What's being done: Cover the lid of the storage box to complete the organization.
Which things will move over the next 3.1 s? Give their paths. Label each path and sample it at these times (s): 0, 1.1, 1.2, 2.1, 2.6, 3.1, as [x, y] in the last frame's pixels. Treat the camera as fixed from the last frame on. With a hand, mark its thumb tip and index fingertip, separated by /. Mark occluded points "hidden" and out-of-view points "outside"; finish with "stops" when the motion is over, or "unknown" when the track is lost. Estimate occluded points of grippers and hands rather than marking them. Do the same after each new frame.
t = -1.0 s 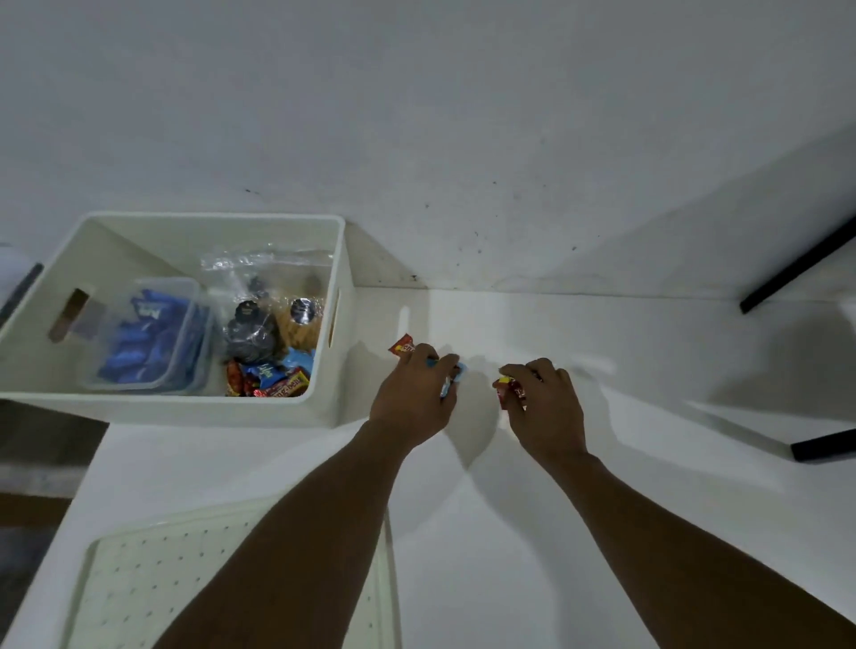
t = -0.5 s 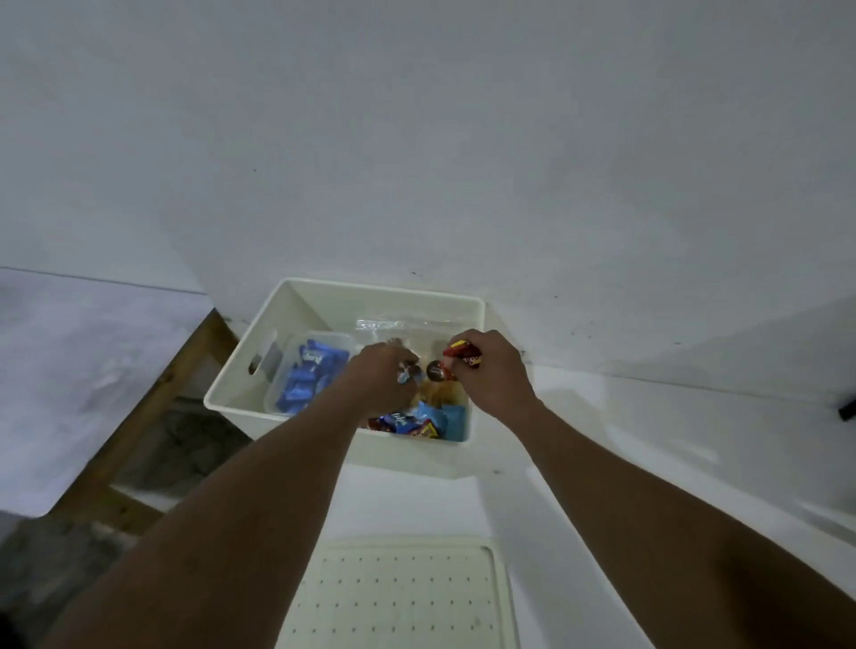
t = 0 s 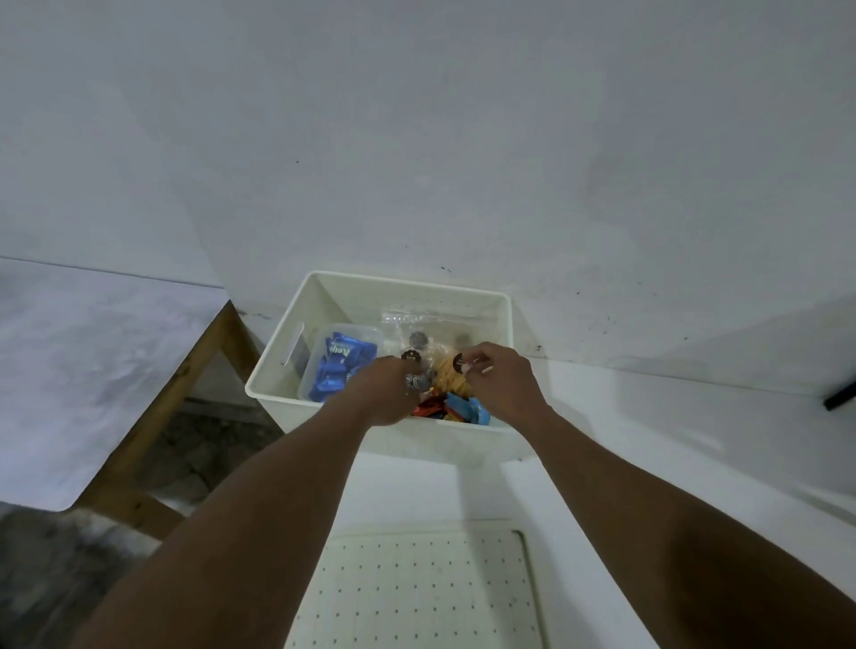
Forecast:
white perforated box lid: [415, 609] outside outside [384, 355] [383, 339] [399, 363]
left hand: [414, 392]/[419, 374] outside outside [315, 374]/[280, 354] [339, 372]/[313, 343] [468, 497]/[448, 442]
right hand: [471, 371]/[461, 364] outside outside [490, 382]/[505, 366] [463, 385]/[474, 358] [542, 511]/[534, 486]

